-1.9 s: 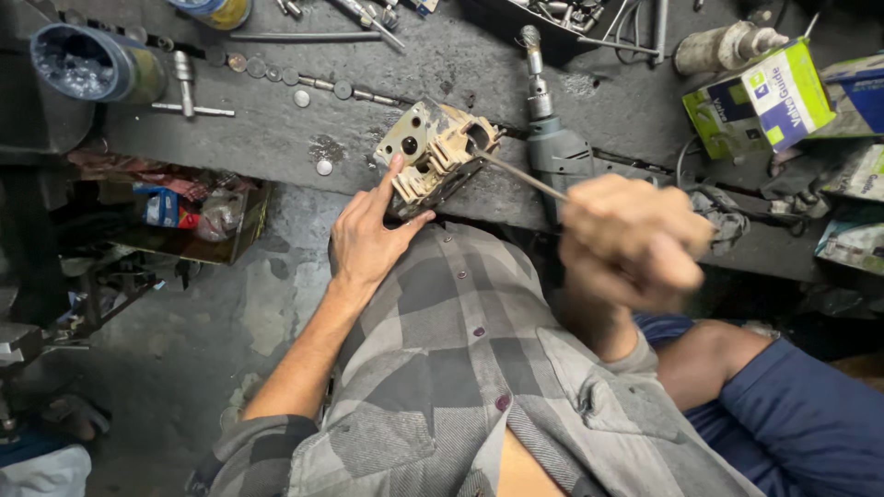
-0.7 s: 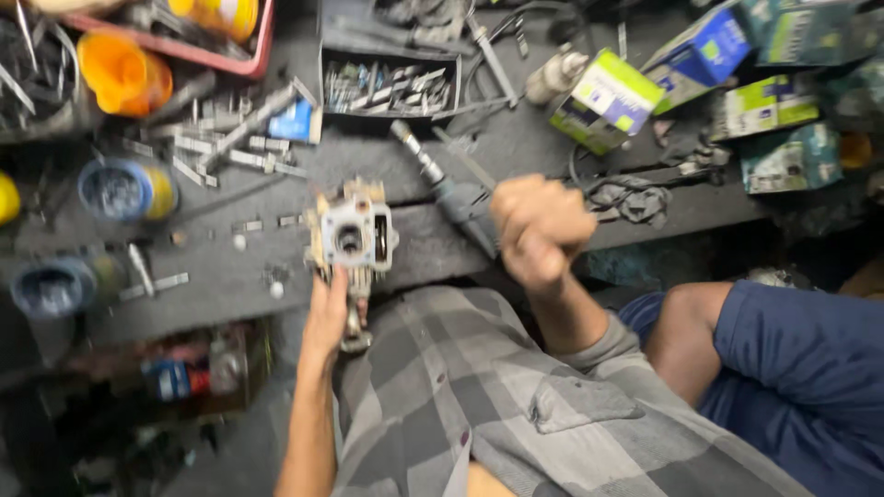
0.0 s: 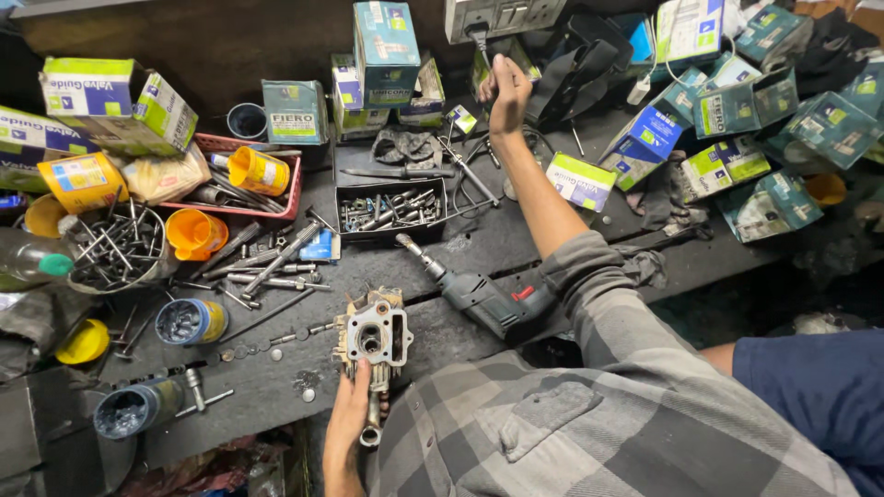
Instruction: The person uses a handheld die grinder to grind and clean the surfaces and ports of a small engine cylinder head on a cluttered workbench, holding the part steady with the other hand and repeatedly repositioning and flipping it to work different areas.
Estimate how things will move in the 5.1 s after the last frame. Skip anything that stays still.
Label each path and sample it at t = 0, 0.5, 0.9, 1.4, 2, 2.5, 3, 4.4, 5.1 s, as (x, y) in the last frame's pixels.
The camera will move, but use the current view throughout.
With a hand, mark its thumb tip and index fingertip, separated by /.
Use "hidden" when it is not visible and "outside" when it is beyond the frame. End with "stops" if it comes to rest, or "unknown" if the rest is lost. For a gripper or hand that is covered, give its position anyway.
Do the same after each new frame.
finned metal engine cylinder head: (373, 338) (372, 337) (372, 347) (356, 345) (359, 339) (364, 336) (357, 338) stops
gray corded drill with grinding bit: (479, 297) (479, 297) (479, 297) (479, 297) (513, 295) (506, 299) (486, 319) (473, 309) (382, 310)
left hand: (362, 359)/(374, 363) (361, 358)/(368, 356) (324, 379)/(329, 362) (253, 315)/(248, 305) (258, 279)/(273, 271) (262, 303)/(275, 301) (242, 310)/(271, 289) (263, 303)/(276, 294) (261, 306)/(264, 298)
right hand: (501, 40)/(496, 74) (490, 37)/(484, 60) (492, 140)/(489, 130) (507, 355)/(495, 272) (548, 335)/(529, 275) (560, 338)/(521, 280) (545, 346)/(492, 295) (520, 336)/(476, 281) (408, 328)/(385, 266)

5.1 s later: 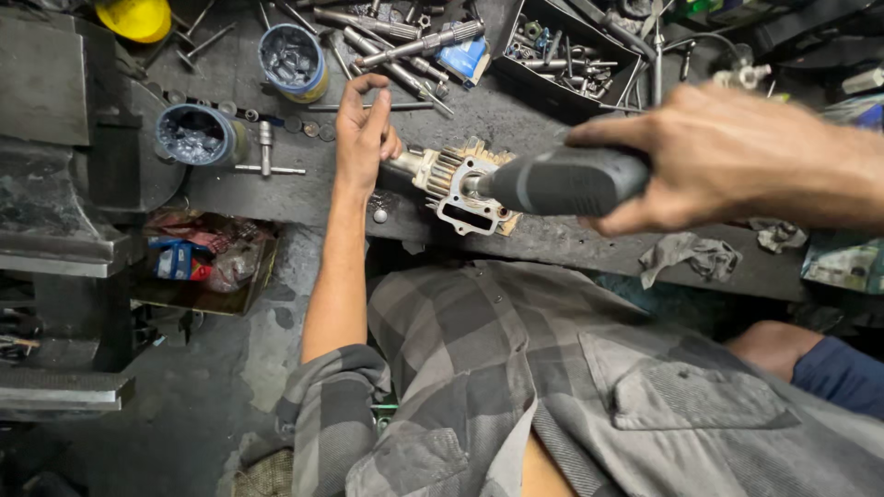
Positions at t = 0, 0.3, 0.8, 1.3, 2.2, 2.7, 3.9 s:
gray corded drill with grinding bit: (559, 182) (518, 178) (779, 184) (664, 254) (602, 252) (601, 241) (598, 238)
left hand: (383, 94)/(385, 85) (388, 92)/(385, 79) (376, 111)/(378, 102) (390, 82)/(399, 82) (397, 81)/(407, 84) (404, 83)/(412, 86) (391, 80)/(397, 83)
right hand: (613, 223)/(595, 134) (543, 236)/(593, 151) (784, 257)/(809, 148) (679, 316)/(695, 243) (617, 303)/(625, 234) (615, 286)/(622, 219) (616, 285)/(621, 222)

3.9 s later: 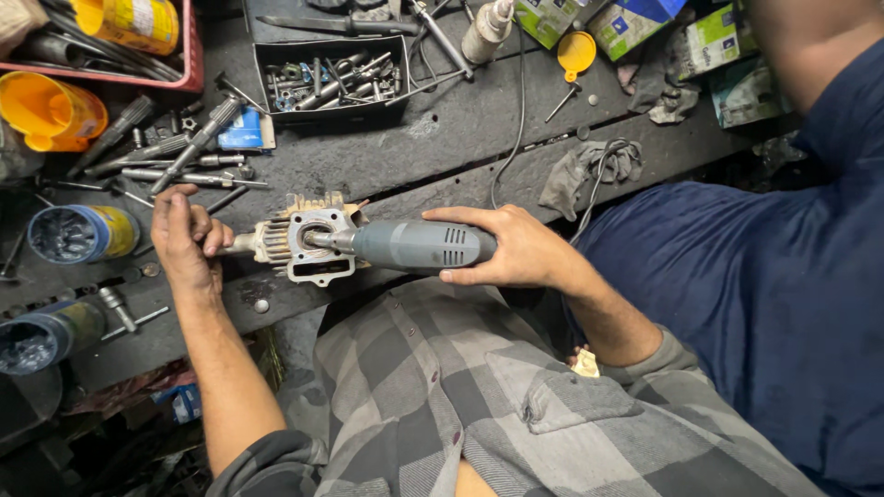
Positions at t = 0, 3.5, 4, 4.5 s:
finned metal engine cylinder head: (312, 240) (243, 437) stops

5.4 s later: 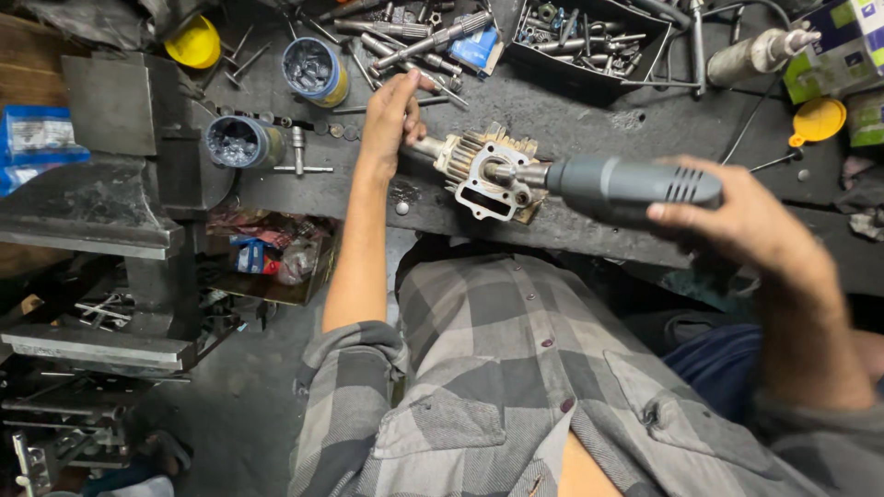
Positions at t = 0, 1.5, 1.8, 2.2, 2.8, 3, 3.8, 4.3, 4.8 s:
finned metal engine cylinder head: (490, 174) (496, 177) (498, 176) (493, 174) (489, 180) (459, 175) (500, 175) (542, 143) (539, 112)
gray corded drill with grinding bit: (622, 189) (613, 216) (708, 240) (620, 219) (512, 149) (475, 168) (763, 231) (664, 234) (651, 198)
left hand: (412, 72)/(431, 87) (396, 102)/(409, 122) (392, 107)/(407, 120) (381, 107)/(414, 107) (371, 106)/(398, 119) (368, 105)/(399, 121) (410, 155)/(421, 139) (530, 107)/(507, 77) (509, 100)/(521, 100)
right hand: (651, 216)/(647, 181) (628, 270)/(643, 199) (740, 292)/(733, 222) (638, 262)/(644, 199) (517, 198)/(526, 123) (505, 199)/(551, 144) (804, 307)/(782, 270) (684, 278)/(697, 227) (656, 243)/(672, 176)

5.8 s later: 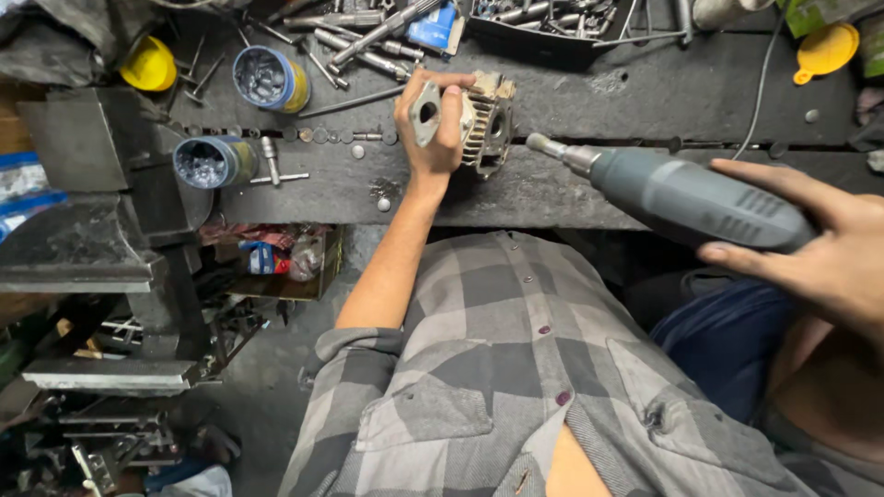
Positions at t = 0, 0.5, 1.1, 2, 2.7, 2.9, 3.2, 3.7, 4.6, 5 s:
finned metal engine cylinder head: (479, 124) (477, 121) (475, 118) (477, 121) (467, 113) (468, 109) (471, 112) (473, 114) (478, 123) (477, 121)
gray corded drill with grinding bit: (688, 197) (624, 166) (606, 150) (624, 161) (587, 174) (603, 177) (661, 114) (551, 167) (690, 200) (622, 181)
right hand: (700, 255)/(716, 163) (631, 221)/(643, 134) (619, 206)/(628, 112) (640, 208)/(652, 130) (609, 230)/(600, 132) (620, 236)/(615, 133) (691, 148)/(666, 87) (579, 232)/(574, 117) (694, 246)/(724, 178) (640, 231)/(658, 166)

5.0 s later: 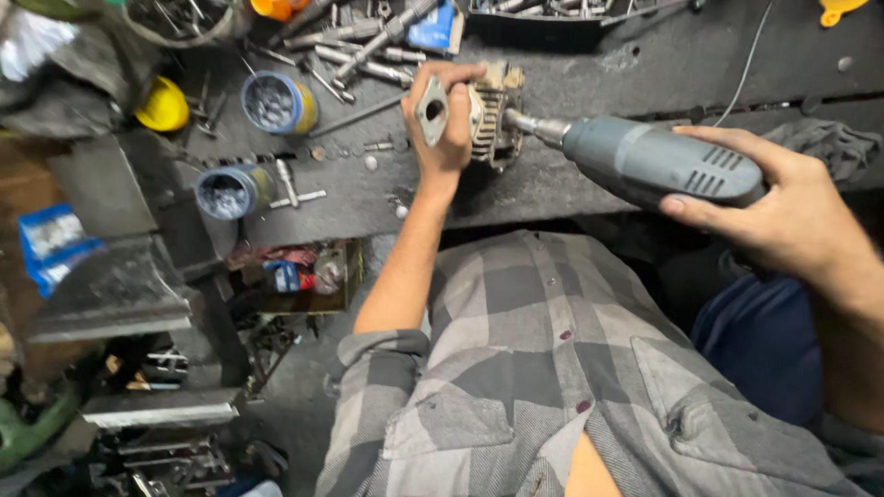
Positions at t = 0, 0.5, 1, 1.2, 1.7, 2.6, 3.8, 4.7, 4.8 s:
finned metal engine cylinder head: (490, 119) (489, 106) (485, 108) (490, 117) (497, 129) (477, 136) (513, 134) (520, 117) (519, 117)
gray corded drill with grinding bit: (649, 162) (622, 135) (550, 126) (576, 109) (795, 94) (572, 126) (669, 200) (659, 180) (653, 186)
left hand: (460, 89)/(477, 71) (463, 93)/(476, 71) (459, 88)/(475, 71) (461, 90)/(476, 73) (425, 114)/(423, 90) (331, 145)/(379, 132) (519, 106)/(517, 78) (510, 110)/(519, 94) (507, 112)/(516, 93)
right hand: (676, 212)/(687, 142) (638, 190)/(633, 88) (590, 176)/(568, 79) (598, 148)/(608, 47) (851, 144)/(850, 55) (603, 170)/(583, 75) (686, 250)/(696, 160) (663, 236)/(654, 132) (663, 243)/(645, 137)

